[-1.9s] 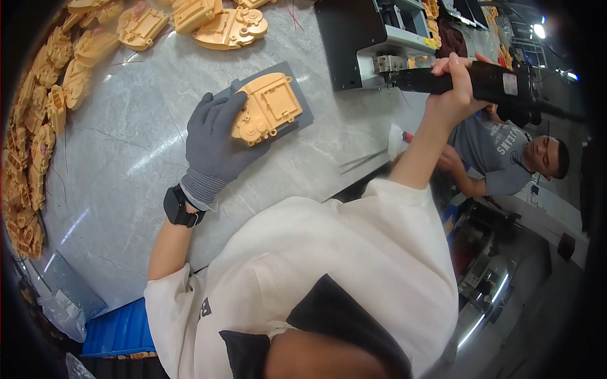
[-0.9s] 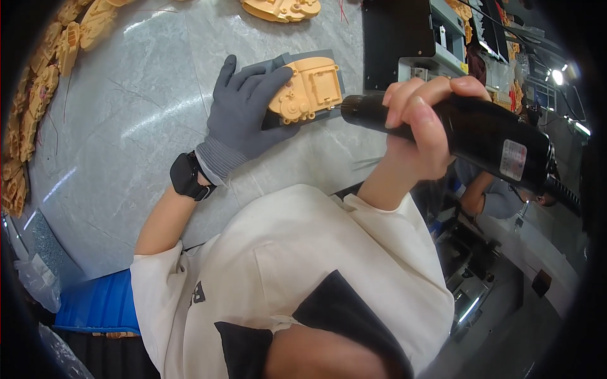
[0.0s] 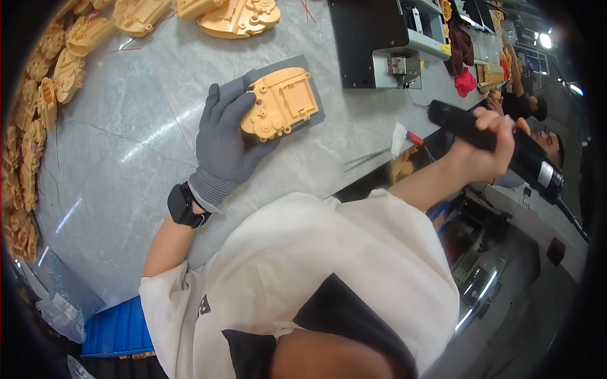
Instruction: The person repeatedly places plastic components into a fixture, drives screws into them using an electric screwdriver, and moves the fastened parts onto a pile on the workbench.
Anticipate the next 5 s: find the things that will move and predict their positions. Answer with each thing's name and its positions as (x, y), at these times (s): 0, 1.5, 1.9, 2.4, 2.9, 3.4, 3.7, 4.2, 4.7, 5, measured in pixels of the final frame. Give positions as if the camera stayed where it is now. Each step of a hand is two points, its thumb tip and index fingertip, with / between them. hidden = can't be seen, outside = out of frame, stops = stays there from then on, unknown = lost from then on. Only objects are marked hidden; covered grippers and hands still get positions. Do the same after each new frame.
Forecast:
black electric screwdriver: (493, 144) (442, 131) (400, 154) (384, 140) (376, 143) (385, 148) (382, 157) (360, 156) (377, 137) (497, 125)
left hand: (272, 136)/(253, 95) (275, 141)/(261, 86) (268, 151)/(252, 118) (262, 144)/(257, 129) (261, 142)/(252, 132) (277, 154)/(259, 103) (272, 140)/(263, 92) (271, 135)/(265, 94) (268, 134)/(265, 93) (272, 142)/(265, 94)
right hand: (502, 119)/(515, 109) (437, 112)/(454, 105) (426, 163)/(476, 95) (402, 134)/(435, 63) (388, 136)/(420, 62) (392, 145)/(430, 74) (377, 153)/(430, 90) (314, 146)/(350, 94) (329, 134)/(359, 71) (501, 107)/(516, 99)

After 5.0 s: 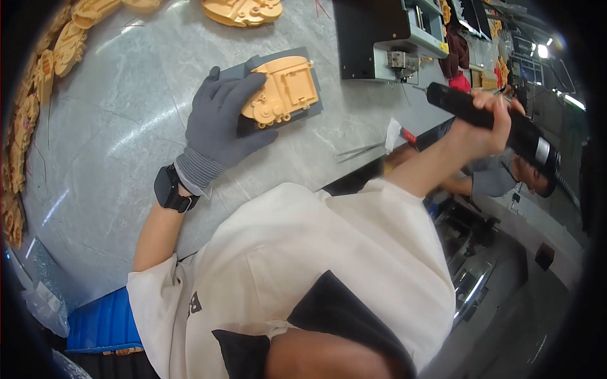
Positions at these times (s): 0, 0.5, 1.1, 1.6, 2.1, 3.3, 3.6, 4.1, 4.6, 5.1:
black electric screwdriver: (493, 123) (460, 141) (393, 38) (367, 19) (381, 18) (452, 97) (440, 112) (459, 154) (467, 143) (447, 152)
orange plastic housing: (44, 78) (44, 78) (44, 78) (44, 78) (44, 78) (44, 78) (44, 78) (44, 78) (44, 78) (57, 67)
left hand: (270, 128)/(269, 77) (272, 127)/(263, 71) (269, 124)/(244, 83) (270, 125)/(248, 70) (270, 127)/(262, 74) (273, 128)/(260, 74) (273, 123)/(258, 67) unknown
right hand: (498, 106)/(513, 101) (459, 124)/(490, 102) (304, 10)/outside (320, 13)/outside (295, 20)/outside (451, 84)/(477, 43) (430, 100)/(463, 52) (483, 154)/(500, 137) (469, 130)/(482, 108) (458, 145)/(471, 129)

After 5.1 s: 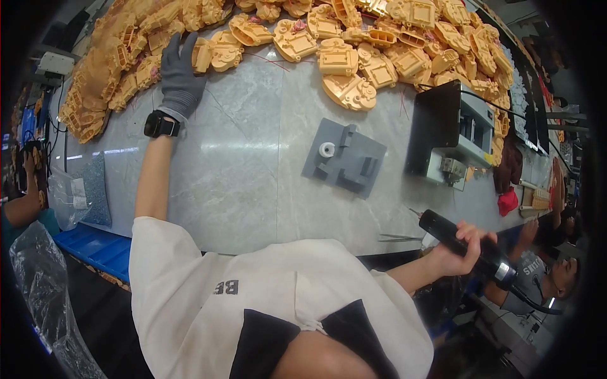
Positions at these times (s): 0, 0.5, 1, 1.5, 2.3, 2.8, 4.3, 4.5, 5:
black electric screwdriver: (467, 246) (466, 233) (465, 238) (466, 239) (457, 199) (447, 185) (432, 184) (433, 187) (463, 220)
orange plastic housing: (199, 55) (330, 165) (367, 164) (362, 159) (363, 159) (364, 160) (365, 162) (365, 162) (360, 162)
gray plastic fixture: (344, 157) (344, 157) (344, 157) (357, 159) stops
left hand: (205, 61)/(196, 34) (323, 170)/(348, 117) (358, 183)/(390, 151) (356, 178)/(380, 145) (343, 186)/(348, 135) (346, 187)/(356, 146) (354, 183)/(360, 143) stops
right hand: (476, 241)/(493, 229) (480, 233)/(496, 215) (476, 233)/(493, 215) (477, 235)/(494, 217) (448, 184)/(473, 158) (422, 164)/(450, 152) (427, 174)/(453, 143) (426, 176)/(454, 144) (474, 218)/(497, 201)

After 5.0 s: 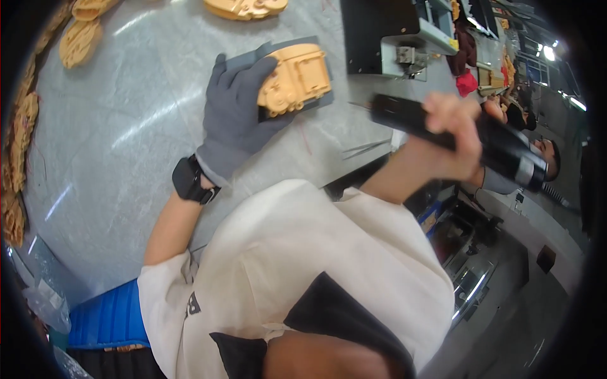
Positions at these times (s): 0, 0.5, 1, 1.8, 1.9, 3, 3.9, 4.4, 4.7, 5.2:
black electric screwdriver: (460, 135) (478, 87) (447, 122) (424, 93) (423, 93) (426, 102) (429, 139) (419, 135) (419, 136) (395, 131)
left hand: (292, 109)/(281, 59) (290, 113)/(283, 60) (295, 125)/(287, 84) (290, 119)/(289, 102) (290, 119)/(288, 102) (279, 111)/(277, 98) (299, 119)/(289, 64) (298, 114)/(283, 63) (294, 114)/(286, 61) (292, 115)/(287, 60)
right hand: (475, 133)/(501, 113) (466, 71)/(485, 66) (474, 132)/(511, 75) (432, 85)/(451, 22) (432, 85)/(452, 22) (451, 98)/(478, 43) (418, 130)/(469, 79) (404, 136)/(448, 78) (383, 124)/(443, 79) (360, 115)/(412, 68)

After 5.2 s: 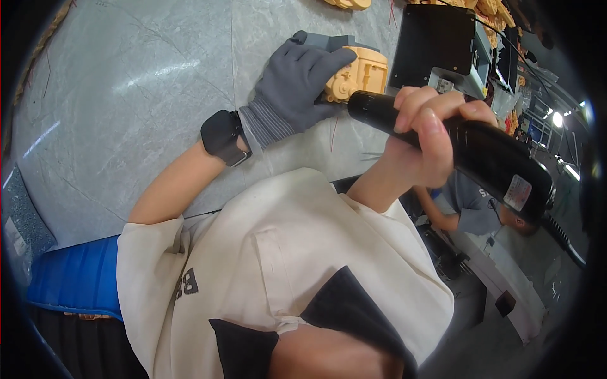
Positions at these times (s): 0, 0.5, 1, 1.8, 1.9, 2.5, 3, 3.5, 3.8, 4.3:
black electric screwdriver: (453, 139) (515, 154) (494, 166) (488, 81) (490, 75) (484, 72) (477, 184) (461, 145) (462, 124) (457, 185)
orange plastic housing: (357, 75) (358, 74) (353, 77) (354, 77) (354, 78) (355, 79) (415, 67) hidden hidden hidden
left hand: (332, 104)/(350, 53) (336, 101)/(353, 56) (333, 106)/(347, 51) (341, 109)/(344, 48) (341, 109)/(344, 49) (346, 107)/(347, 49) (393, 93)/(398, 21) unknown
right hand: (432, 120)/(476, 100) (521, 141)/(527, 137) (501, 162)/(528, 139) (464, 61)/(492, 27) (459, 54)/(489, 23) (446, 53)/(472, 27) (490, 186)/(502, 175) (473, 141)/(482, 130) (476, 119)/(484, 103) (450, 177)/(470, 163)

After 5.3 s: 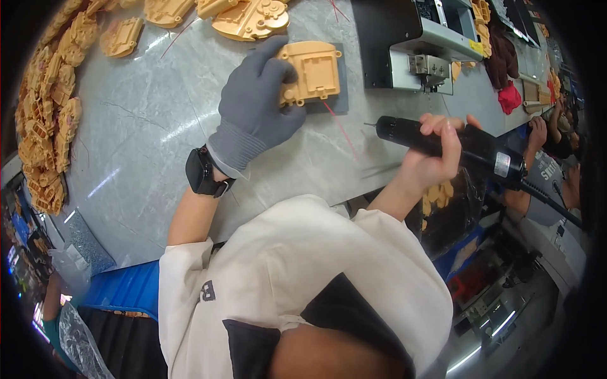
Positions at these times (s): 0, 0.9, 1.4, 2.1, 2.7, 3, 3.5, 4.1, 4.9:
black electric screwdriver: (451, 144) (521, 162) (506, 82) (512, 89) (452, 196) (440, 166) (429, 148) (399, 140) (512, 98)
orange plastic housing: (303, 73) (282, 90) (272, 93) (291, 104) (303, 103) (301, 106) (301, 107) (301, 106) (306, 107)
gray plastic fixture: (309, 81) (290, 93) (279, 93) (299, 99) (308, 101) stops
left hand: (294, 103)/(290, 73) (268, 121)/(272, 62) (289, 111)/(283, 50) (290, 130)/(278, 78) (302, 131)/(279, 87) (302, 134)/(277, 90) (301, 136)/(279, 89) stops
right hand: (450, 128)/(471, 114) (527, 144)/(543, 135) (496, 50)/(515, 45) (510, 69)/(530, 70) (428, 173)/(484, 117) (397, 132)/(442, 76) (399, 123)/(443, 74) (371, 111)/(409, 76) (497, 66)/(517, 65)

